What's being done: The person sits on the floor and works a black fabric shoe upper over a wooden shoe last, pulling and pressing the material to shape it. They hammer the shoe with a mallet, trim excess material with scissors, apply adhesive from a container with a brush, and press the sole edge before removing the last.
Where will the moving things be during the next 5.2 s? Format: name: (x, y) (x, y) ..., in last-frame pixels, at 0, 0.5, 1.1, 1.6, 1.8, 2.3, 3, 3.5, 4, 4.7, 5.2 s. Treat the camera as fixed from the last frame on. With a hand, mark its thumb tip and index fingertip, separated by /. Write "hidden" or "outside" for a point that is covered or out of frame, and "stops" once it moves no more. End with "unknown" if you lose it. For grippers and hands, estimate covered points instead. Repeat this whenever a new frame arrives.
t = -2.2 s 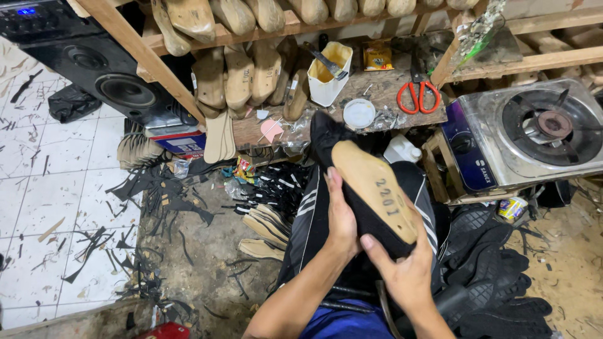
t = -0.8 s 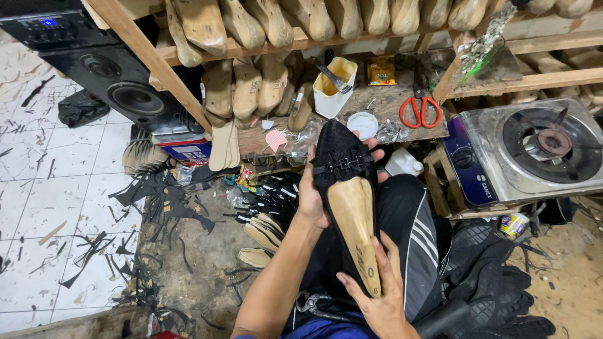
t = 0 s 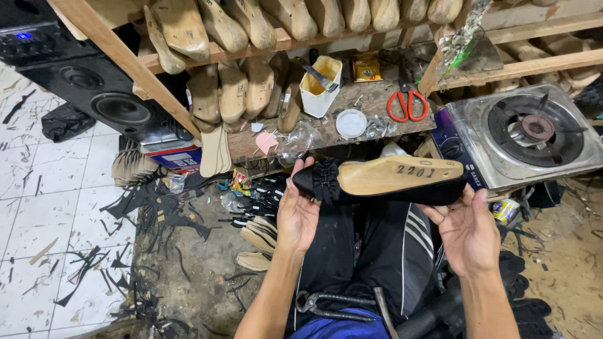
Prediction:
black shoe on wooden last: (382, 181) (381, 178) (377, 181) (375, 181) (376, 181) (375, 194) (383, 195) (367, 198) (335, 223) (328, 198) (327, 193)
left hand: (289, 181)/(302, 159) (285, 182)/(299, 163) (280, 172)/(301, 157) (280, 176)/(297, 156) (282, 176)/(296, 157) (288, 168)/(293, 174) (297, 171)/(315, 171) (278, 183)/(298, 158) (260, 183)/(294, 173) (282, 173)/(315, 160) (282, 179)/(281, 158)
right hand: (486, 190)/(444, 175) (456, 198)/(464, 162) (438, 209)/(441, 183) (439, 203)/(440, 190) (444, 206)/(447, 182) (460, 214)/(437, 191) (481, 204)/(438, 203) (460, 209)/(423, 230) (393, 233)/(362, 248) (346, 246)/(348, 220) (339, 243)/(346, 204)

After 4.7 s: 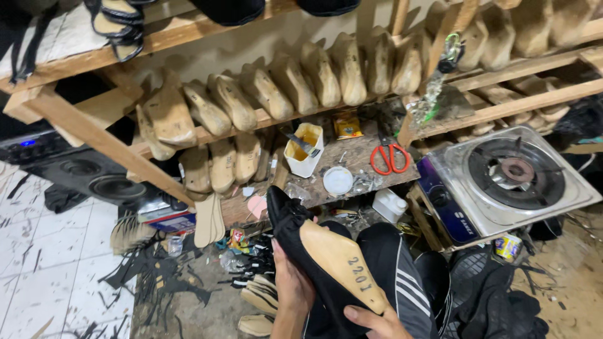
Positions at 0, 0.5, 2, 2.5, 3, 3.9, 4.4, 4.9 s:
black shoe on wooden last: (325, 259) (322, 258) (332, 251) (338, 248) (341, 248) (353, 254) (345, 257) (339, 256)
left hand: (275, 241)/(307, 222) (274, 250)/(273, 226) unknown
right hand: (348, 310)/(349, 278) (339, 312)/(344, 265) (354, 308)/(355, 264) (357, 303)/(360, 265) (361, 304)/(363, 265) (365, 306)/(378, 268) (362, 311)/(372, 269) (357, 314)/(364, 269)

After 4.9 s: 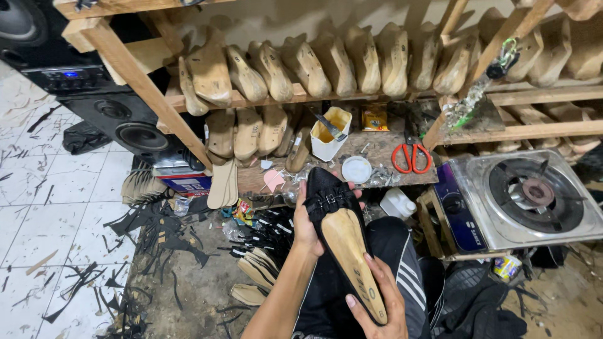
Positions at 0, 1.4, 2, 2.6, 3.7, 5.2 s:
black shoe on wooden last: (344, 240) (402, 253) (369, 226) (410, 218) (390, 136) (411, 186)
left hand: (300, 182)/(341, 176) (406, 295)/(391, 244) (380, 259)/(363, 220) (350, 243)/(351, 225) (370, 246)/(367, 221) (356, 245)/(354, 221)
right hand: (351, 297)/(366, 257) (377, 308)/(411, 274) (355, 277)/(385, 246) (388, 258)/(419, 246) (380, 155)/(400, 135) (404, 227)/(426, 204)

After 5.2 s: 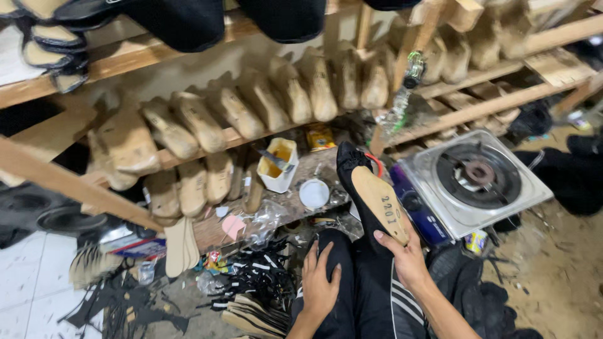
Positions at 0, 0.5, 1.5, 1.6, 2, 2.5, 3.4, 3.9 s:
black shoe on wooden last: (372, 198) (405, 214) (333, 143) stops
white glue container with brush: (278, 164) (278, 164) (278, 164) (278, 164) (280, 161) (278, 167) (275, 178) (272, 178)
left hand: (337, 266)/(329, 243) (341, 267)/(333, 244) (340, 261)/(328, 241) (326, 247)/(310, 229) (291, 179)/(256, 162) (287, 179)/(257, 165) (294, 196)/(254, 186) (195, 196)/(173, 182)
right hand: (378, 237)/(391, 208) (403, 249)/(419, 223) (327, 157)/(343, 131) (335, 170)/(347, 144) (370, 251)/(366, 240) stops

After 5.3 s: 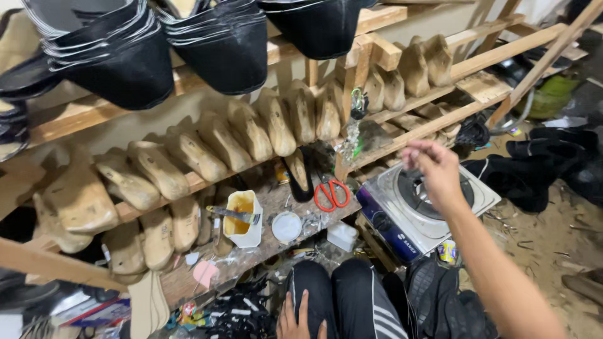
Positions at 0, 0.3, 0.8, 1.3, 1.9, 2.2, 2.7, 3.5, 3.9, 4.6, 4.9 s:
left hand: (325, 317)/(306, 284) (316, 295)/(307, 277) (312, 301)/(306, 284) unknown
right hand: (413, 153)/(409, 143) (438, 81)/(443, 69) (428, 84)/(446, 66) (441, 46)/(455, 45) (444, 67)/(460, 50) (414, 102)/(424, 84) (343, 203)/(339, 198) (344, 272)/(338, 268) (342, 274)/(335, 268) (343, 275)/(337, 269) (347, 277)/(342, 272)

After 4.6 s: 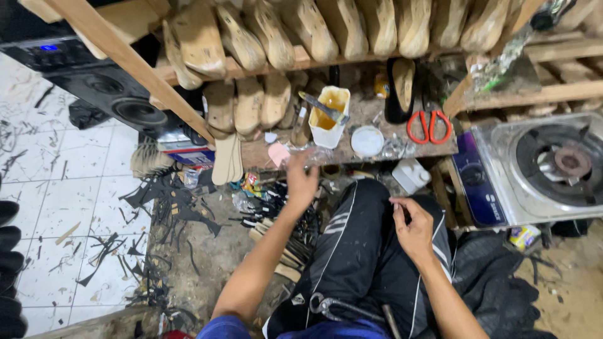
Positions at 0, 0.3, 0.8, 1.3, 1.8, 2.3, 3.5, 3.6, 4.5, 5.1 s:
bare wooden shoe last: (419, 211) (419, 211) (419, 211) (414, 218) (422, 226) (417, 225) (373, 225) (372, 225) (383, 228) (386, 228)
left hand: (316, 165)/(313, 148) (371, 229)/(364, 199) (339, 229)/(331, 200) (335, 235)/(327, 207) (342, 231)/(333, 203) (332, 215)/(333, 198) (332, 149)/(340, 134) (338, 163)/(346, 151) (261, 226)/(261, 219) (283, 254)/(284, 256)
right hand: (397, 205)/(393, 198) (401, 209)/(397, 202) (452, 256)/(446, 252) (409, 227)/(412, 229) (420, 239)/(420, 237) (445, 250)/(451, 234) (396, 242)/(391, 210) (396, 243)/(391, 209) (413, 257)/(411, 224) (426, 269)/(422, 231)

